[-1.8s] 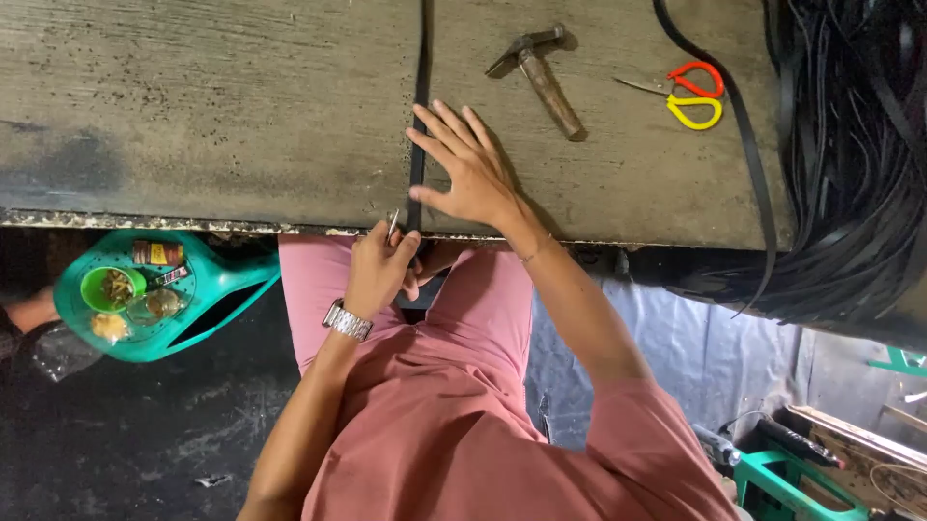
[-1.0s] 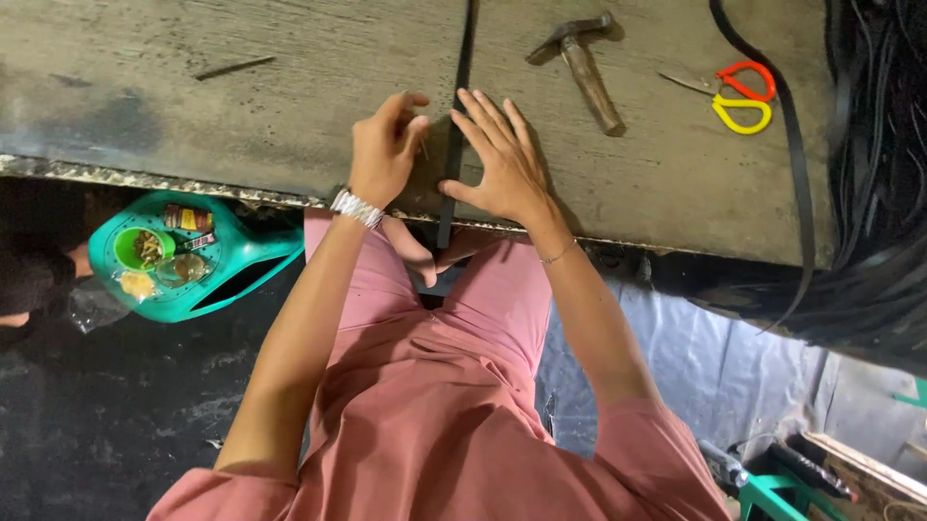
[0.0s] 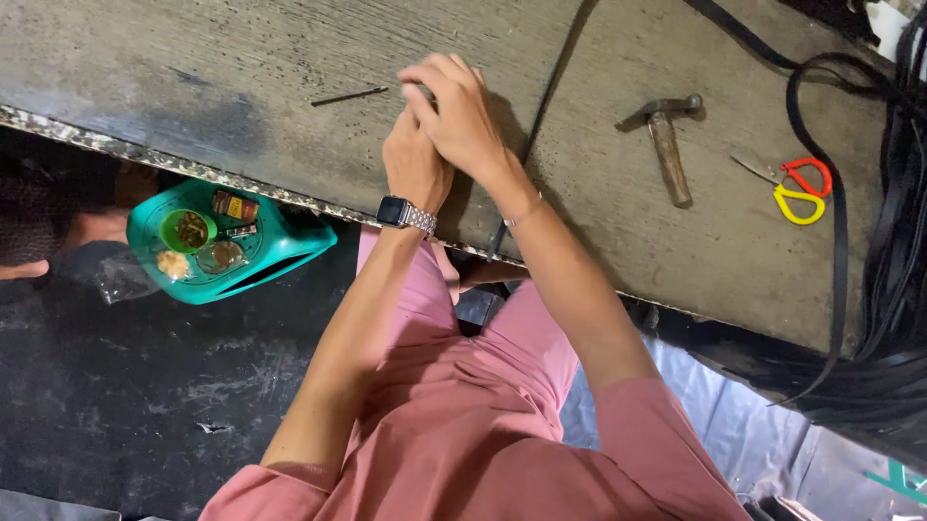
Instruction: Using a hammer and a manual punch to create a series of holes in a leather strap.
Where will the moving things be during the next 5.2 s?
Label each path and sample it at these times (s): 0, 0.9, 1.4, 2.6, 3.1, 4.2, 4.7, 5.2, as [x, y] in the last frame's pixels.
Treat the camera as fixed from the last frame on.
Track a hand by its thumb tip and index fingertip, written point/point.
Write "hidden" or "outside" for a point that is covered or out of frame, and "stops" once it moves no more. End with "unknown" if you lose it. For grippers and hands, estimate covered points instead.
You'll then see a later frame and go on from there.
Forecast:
silver metal punch: [458, 113] [430, 121] stops
dark metal punch: [349, 95] [515, 156] [481, 179] [513, 170] [517, 170] [575, 225] [579, 232] [590, 241]
left hand: [443, 121]/[430, 102] [448, 142]/[444, 177] [485, 169]/[484, 171] [518, 160]/[517, 167] [521, 159]/[512, 171] [571, 202]/[580, 217] [576, 206]/[580, 224] [585, 217]/[581, 233]
right hand: [409, 86]/[400, 81] [521, 177]/[522, 165] [518, 184]/[526, 151] [536, 230]/[552, 181] [537, 229]/[553, 181] [556, 214]/[556, 180] stops

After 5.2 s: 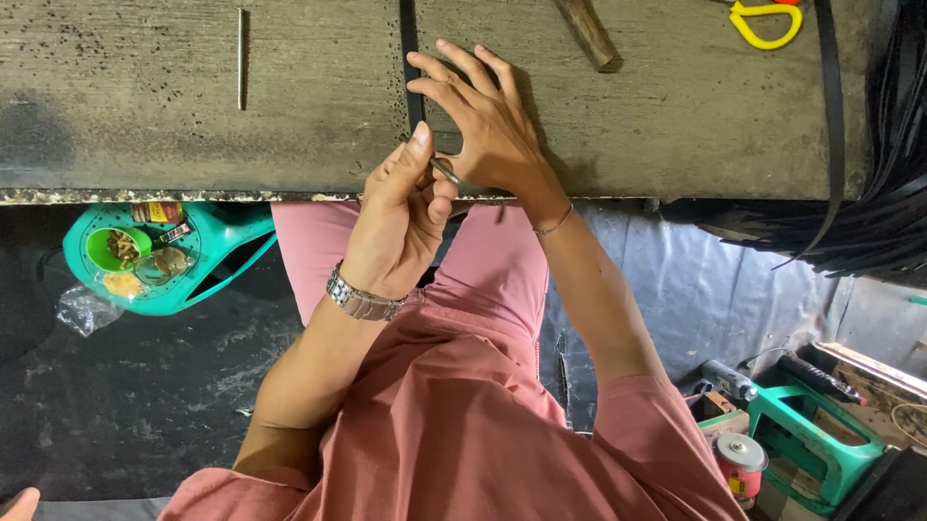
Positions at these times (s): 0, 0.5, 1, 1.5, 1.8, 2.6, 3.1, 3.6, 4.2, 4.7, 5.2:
wooden-handled hammer: [582, 20] [582, 20] [582, 20] [582, 20] [582, 20] [582, 20] [582, 20] [528, 39] [561, 128] [592, 62] [570, 66]
dark metal punch: [436, 164] [437, 187] [374, 95] [382, 89] [386, 87] [392, 80] [405, 96] [414, 109] [417, 108] [414, 114] [410, 100]
left hand: [422, 134]/[429, 155] [424, 161]/[434, 178] [386, 92]/[387, 100] [395, 86]/[394, 97] [396, 84]/[395, 99] [403, 86]/[396, 96] [411, 102]/[404, 114] [417, 112]/[401, 125] [419, 108]/[401, 122] [421, 119]/[403, 123] [411, 105]/[405, 120]
right hand: [419, 140]/[410, 92] [420, 147]/[409, 93] [412, 152]/[406, 77] [415, 153]/[406, 81] [413, 153]/[406, 84] [409, 156]/[407, 84] [505, 55]/[515, 12] [529, 70]/[551, 90] [538, 210]/[508, 196] [581, 83]/[611, 85] [409, 130]/[419, 120]

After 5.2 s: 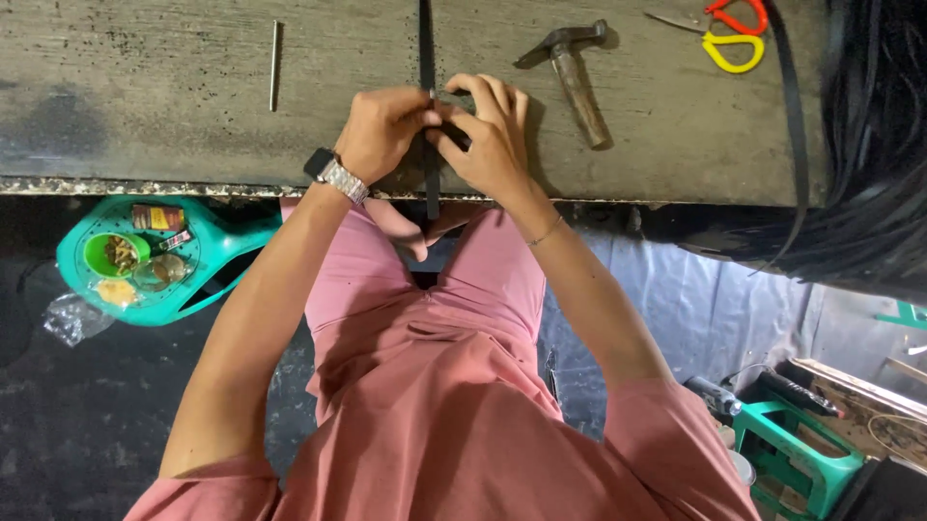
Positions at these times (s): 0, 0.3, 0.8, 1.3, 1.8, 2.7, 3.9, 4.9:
wooden-handled hammer: [574, 80] [574, 80] [574, 80] [574, 80] [574, 80] [574, 80] [493, 101] [538, 82]
dark metal punch: [432, 101] [398, 57] [412, 68] [410, 63] [411, 63] [422, 76] [437, 94] [404, 69]
left hand: [432, 107]/[426, 119] [407, 50]/[411, 67] [426, 69]/[421, 82] [422, 63]/[421, 76] [426, 66]/[421, 79] [425, 80]/[425, 92] [436, 98]/[438, 93] [403, 45]/[406, 66]
right hand: [430, 128]/[440, 119] [430, 131]/[433, 97] [427, 138]/[431, 85] [425, 138]/[432, 83] [426, 138]/[435, 86] [427, 136]/[445, 92] [491, 139]/[518, 153] [431, 125]/[435, 105]

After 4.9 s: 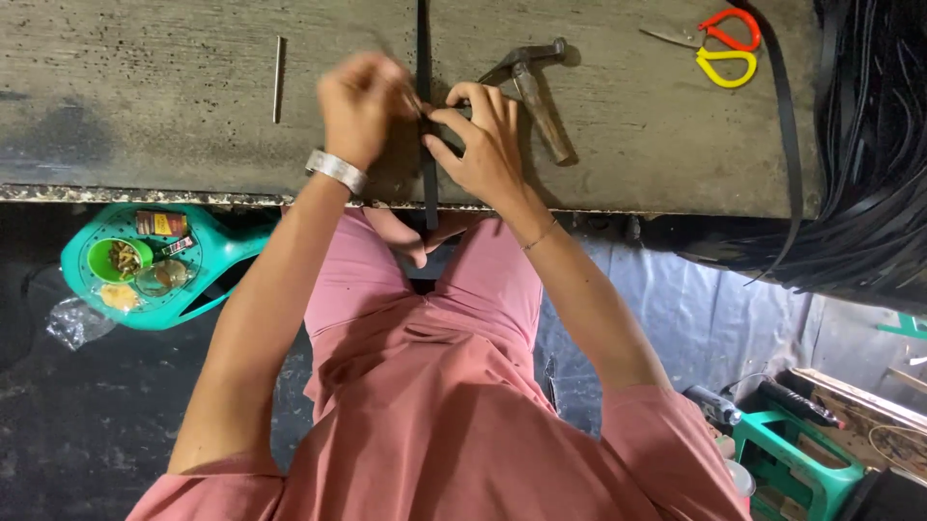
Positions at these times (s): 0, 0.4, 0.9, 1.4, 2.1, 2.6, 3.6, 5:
dark metal punch: [403, 84] [382, 67] [387, 72] [406, 82] [358, 60] [350, 57] [385, 74] [414, 106]
black leather strap: [426, 109] [425, 110] [427, 129] [428, 129] [426, 124] [426, 114] [424, 128] [426, 135]
left hand: [401, 62]/[405, 82] [382, 61]/[387, 73] [390, 68]/[388, 85] [412, 77]/[411, 87] [355, 53]/[361, 62] [348, 50]/[354, 60] [388, 69]/[396, 73] [423, 112]/[413, 113]
right hand: [429, 138]/[432, 119] [425, 142]/[426, 111] [431, 153]/[431, 147] [425, 152]/[431, 119] [453, 150]/[425, 108] [482, 127]/[468, 147] [448, 123]/[427, 116] [424, 161]/[439, 129]

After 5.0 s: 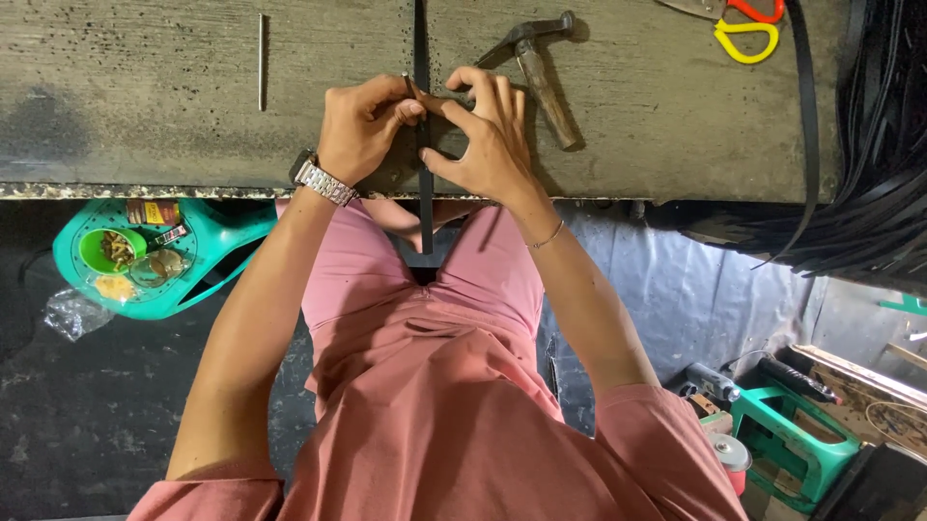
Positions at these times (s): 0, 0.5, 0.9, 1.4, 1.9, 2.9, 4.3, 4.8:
wooden-handled hammer: [540, 78] [540, 78] [540, 78] [542, 71] [491, 137] [491, 147] [571, 75] [571, 75]
dark metal punch: [413, 94] [414, 95] [421, 105] [429, 114] [433, 117] [435, 123] [433, 123] [362, 62]
left hand: [422, 101]/[412, 101] [422, 103]/[414, 100] [422, 112]/[421, 116] [419, 115]/[424, 124] [433, 121]/[429, 125] [441, 135]/[431, 136] [437, 129]/[427, 126] [379, 58]/[375, 85]
right hand: [424, 154]/[440, 119] [424, 154]/[444, 125] [426, 152]/[428, 116] [537, 92]/[560, 77] [470, 172]/[491, 168] [483, 174]/[503, 186] [432, 138]/[435, 129] [418, 163]/[426, 96]

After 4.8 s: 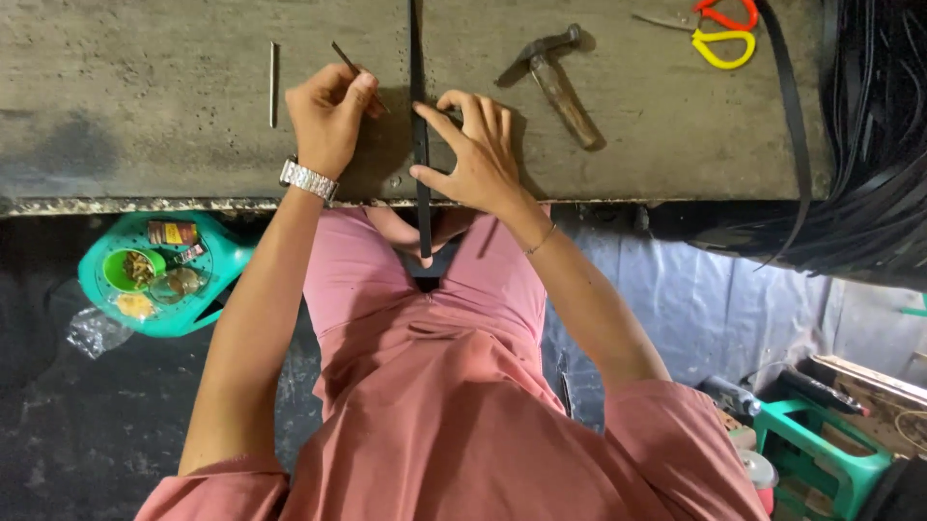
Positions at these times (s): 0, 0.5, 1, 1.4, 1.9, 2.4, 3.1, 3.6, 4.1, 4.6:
wooden-handled hammer: [558, 85] [558, 85] [558, 85] [558, 85] [558, 85] [499, 129] [551, 81] [532, 86] stops
dark metal punch: [359, 77] [390, 108] [398, 107] [403, 109] [412, 116] [422, 119] [423, 118] [420, 120] [385, 83] [399, 98]
left hand: [374, 72]/[372, 98] [407, 111]/[403, 119] [416, 117]/[409, 119] [414, 117]/[414, 117] [417, 122]/[411, 135] [418, 123]/[408, 137] [423, 129]/[412, 137] [423, 124]/[414, 130] [395, 83]/[396, 90] [408, 101]/[405, 108]
right hand: [414, 169]/[419, 107] [421, 167]/[419, 122] [417, 171]/[419, 113] [415, 167]/[421, 116] [509, 108]/[531, 69] [479, 149]/[492, 150] [529, 112]/[554, 107] [423, 150]/[435, 136] [419, 156]/[422, 96] [417, 150]/[415, 104]

